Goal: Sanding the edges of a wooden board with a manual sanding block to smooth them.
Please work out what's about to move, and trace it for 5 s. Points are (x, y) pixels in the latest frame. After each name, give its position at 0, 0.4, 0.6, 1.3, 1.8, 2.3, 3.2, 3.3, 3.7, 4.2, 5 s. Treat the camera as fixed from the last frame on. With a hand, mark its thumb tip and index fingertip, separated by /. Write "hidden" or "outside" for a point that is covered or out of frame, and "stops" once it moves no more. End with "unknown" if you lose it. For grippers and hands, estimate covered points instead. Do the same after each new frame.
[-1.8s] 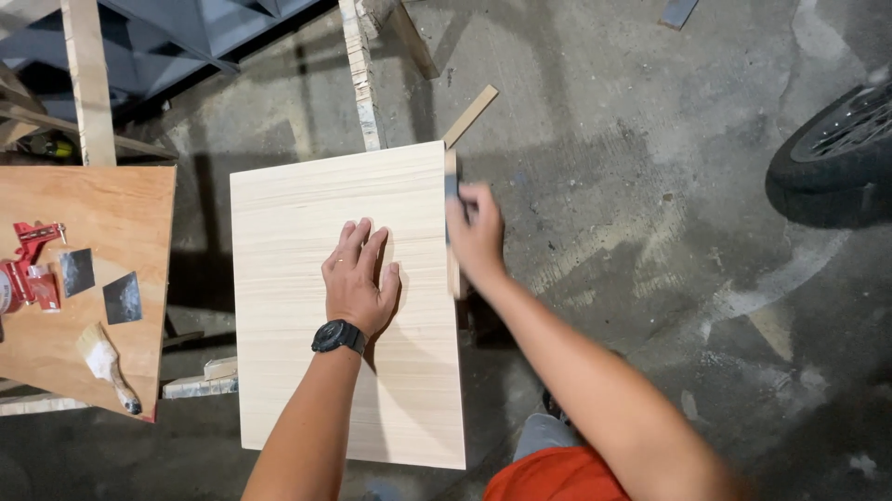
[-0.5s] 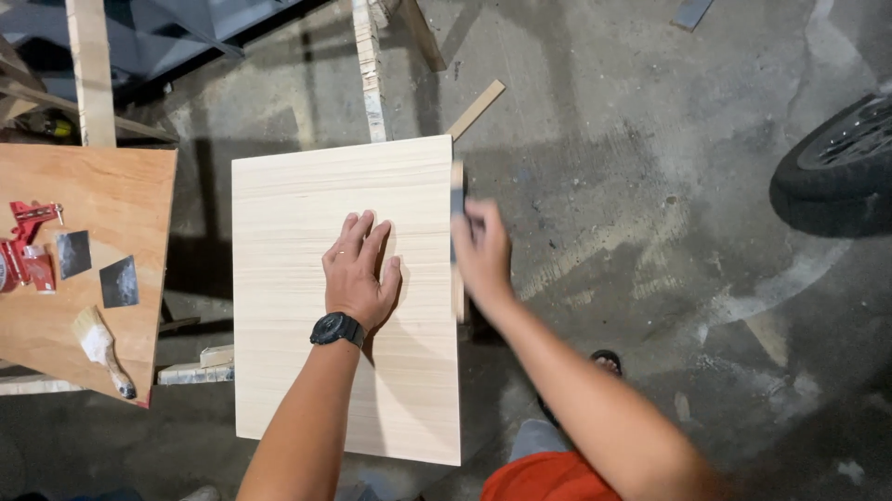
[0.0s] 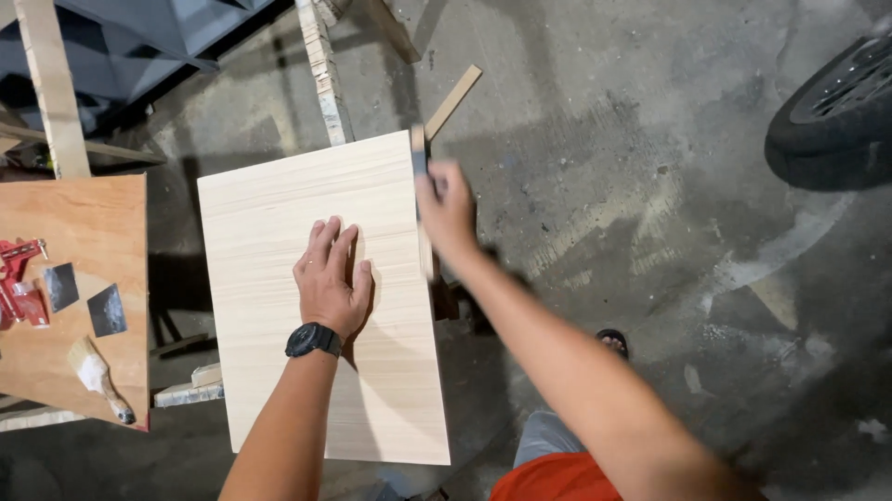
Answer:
pale wooden board: (322, 303) (322, 300) (320, 300) (321, 302) (317, 302) (312, 315) (305, 332) (305, 332) (306, 336) (289, 339) (246, 355)
wooden sanding block wrapped in sandpaper: (424, 199) (427, 252) (419, 172) (415, 162) (427, 213) (447, 417) (519, 393) (518, 391) (546, 373) (541, 390) (486, 405)
left hand: (368, 262)/(355, 229) (365, 262)/(353, 229) (364, 264)/(352, 229) (365, 262)/(353, 229) (365, 258)/(352, 225) (360, 256)/(352, 226) (416, 491)/(398, 474) (412, 487)/(391, 473) (360, 441)/(383, 413) (302, 417)/(310, 401) (213, 449)/(230, 434)
right hand: (419, 176)/(428, 167) (423, 229)/(430, 218) (411, 149)/(421, 138) (410, 139)/(419, 129) (421, 194)/(433, 183) (444, 400)/(450, 379) (511, 379)/(520, 355) (508, 376)/(517, 351) (526, 360)/(527, 332) (518, 378)/(516, 345) (461, 391)/(465, 358)

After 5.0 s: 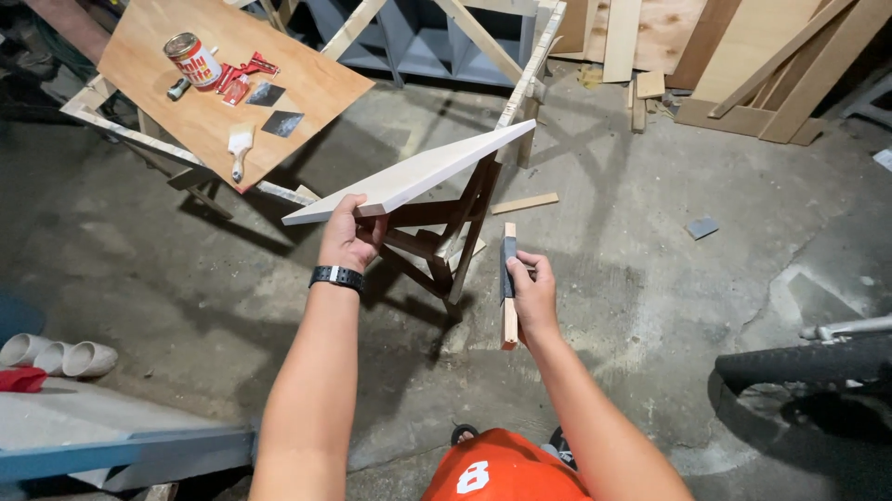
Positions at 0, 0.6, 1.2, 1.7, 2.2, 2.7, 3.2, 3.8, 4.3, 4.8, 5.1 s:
pale wooden board: (407, 174) (408, 180) (413, 198) (414, 206) (416, 206) (418, 204) (416, 204) (418, 197) stops
wooden sanding block wrapped in sandpaper: (509, 284) (505, 283) (508, 287) (508, 311) (449, 340) (443, 330) (472, 264) (522, 201) (476, 280) (523, 196) (492, 249)
left hand: (365, 192)/(362, 202) (377, 212)/(378, 221) (397, 248)/(397, 255) (416, 291)/(414, 298) (391, 275)/(394, 287) (389, 278)/(392, 291) (383, 282)/(383, 297) (418, 257)/(395, 238) (434, 227)/(404, 212) stops
right hand: (509, 258)/(516, 253) (505, 259)/(513, 254) (504, 263)/(513, 259) (502, 297)/(512, 287) (439, 350)/(442, 333) (434, 341)/(435, 325) (461, 269)/(468, 254) (513, 196)/(520, 187) (465, 284)/(470, 273) (512, 189)/(522, 184) (481, 249)/(488, 240)

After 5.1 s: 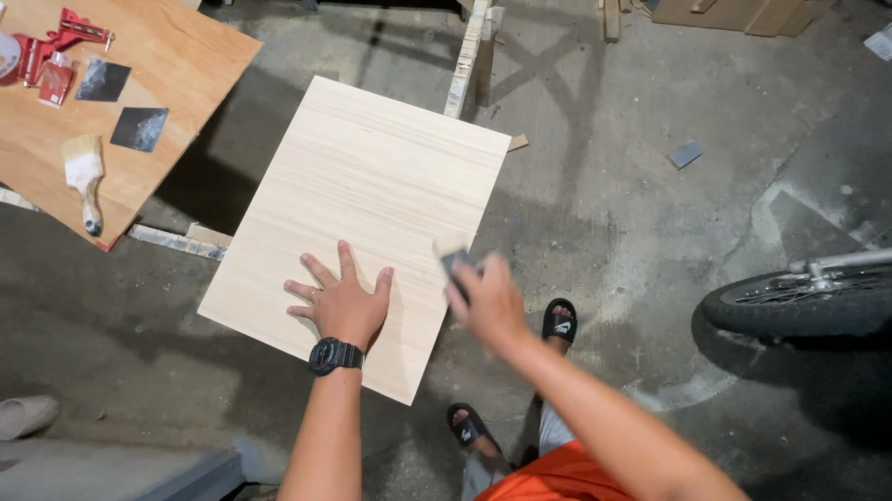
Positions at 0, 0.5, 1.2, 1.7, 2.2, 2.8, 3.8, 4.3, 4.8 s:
wooden sanding block wrapped in sandpaper: (464, 283) (485, 214) (464, 292) (497, 172) (416, 406) (421, 380) (549, 274) (538, 325) (492, 351)
left hand: (386, 272)/(340, 249) (386, 268)/(340, 247) (363, 266)/(341, 245) (362, 268)/(338, 247) (353, 269)/(342, 243) (365, 272)/(338, 248) (454, 244)/(412, 209) (467, 257)/(433, 211) (431, 354)/(410, 303)
right hand: (449, 286)/(457, 271) (469, 210)/(480, 195) (450, 290)/(456, 274) (480, 167)/(493, 150) (412, 418)/(404, 397) (410, 391)/(411, 372) (540, 261)/(554, 248) (528, 311)/(543, 295) (483, 338)/(496, 320)

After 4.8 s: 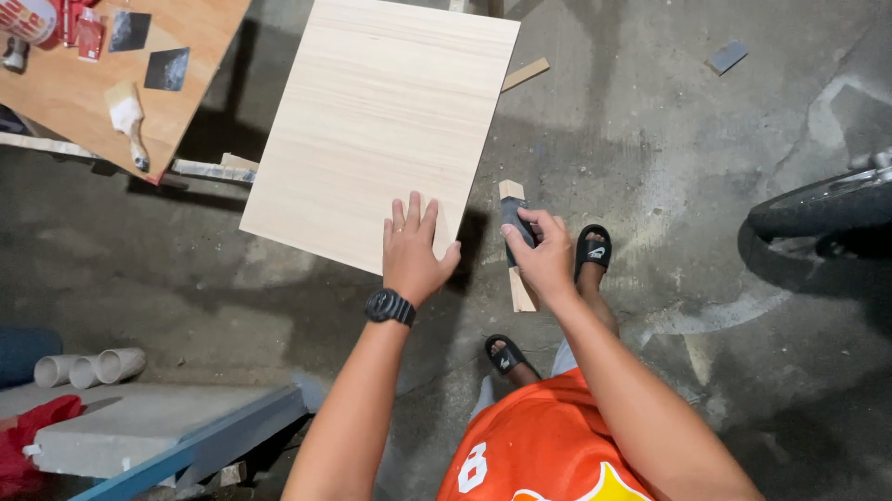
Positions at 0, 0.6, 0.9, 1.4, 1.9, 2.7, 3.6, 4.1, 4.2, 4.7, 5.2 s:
wooden sanding block wrapped in sandpaper: (517, 244) (474, 221) (443, 293) (460, 237) (487, 142) (482, 172) (440, 272) (465, 229) (440, 270) (497, 140) (517, 74)
left hand: (457, 247)/(433, 201) (405, 300)/(409, 245) (393, 283)/(411, 222) (395, 288)/(413, 225) (398, 293)/(414, 232) (396, 285)/(414, 232) (397, 277)/(412, 225) (388, 284)/(410, 229) (390, 284)/(410, 229) (386, 295)/(408, 232) (457, 240)/(440, 187)
right hand: (507, 231)/(519, 213) (477, 205)/(492, 195) (445, 281)/(459, 267) (458, 222)/(472, 213) (476, 132)/(493, 119) (473, 160)/(489, 147) (428, 274)/(437, 259) (457, 221)/(465, 206) (427, 274)/(434, 256) (490, 133)/(500, 117) (507, 69)/(517, 49)

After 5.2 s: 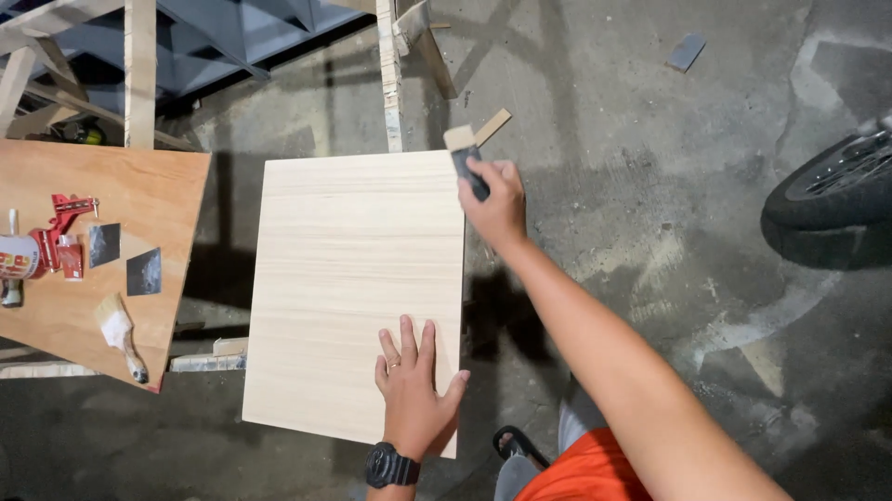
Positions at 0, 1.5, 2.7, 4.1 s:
wooden sanding block wrapped in sandpaper: (475, 185) (477, 367) (479, 276) (568, 229)
left hand: (464, 374)/(431, 322) (415, 441)/(401, 400) (432, 416)/(425, 376) (472, 258)/(453, 224)
right hand: (464, 183)/(469, 162) (467, 362)/(475, 345) (471, 268)/(479, 252) (561, 213)/(567, 201)

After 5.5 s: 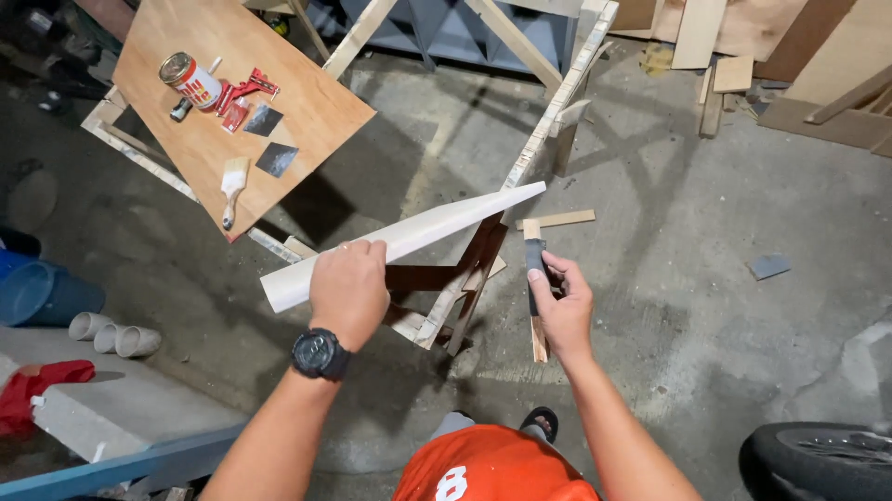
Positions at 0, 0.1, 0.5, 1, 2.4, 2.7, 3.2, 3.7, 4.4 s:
pale wooden board: (404, 239) (403, 235) (402, 226) (371, 233) (400, 207) (456, 243) (456, 255) (453, 229) (453, 236)
wooden sanding block wrapped in sandpaper: (537, 287) (536, 285) (525, 269) (454, 218) (497, 307) (528, 316) (537, 313) (540, 326) (540, 235)
left hand: (366, 271)/(375, 254) (363, 263)/(373, 247) (355, 251)/(366, 239) (306, 245)/(323, 232) (465, 141)/(493, 155) (535, 200)/(547, 201) (532, 207)/(548, 221) (496, 210)/(493, 180) (478, 225)/(476, 200)
right hand: (536, 270)/(546, 252) (535, 269)/(546, 250) (517, 259)/(525, 238) (445, 228)/(442, 207) (498, 279)/(506, 274) (531, 292)/(545, 290) (539, 291)/(549, 291) (539, 311)/(554, 305) (531, 225)/(541, 214)

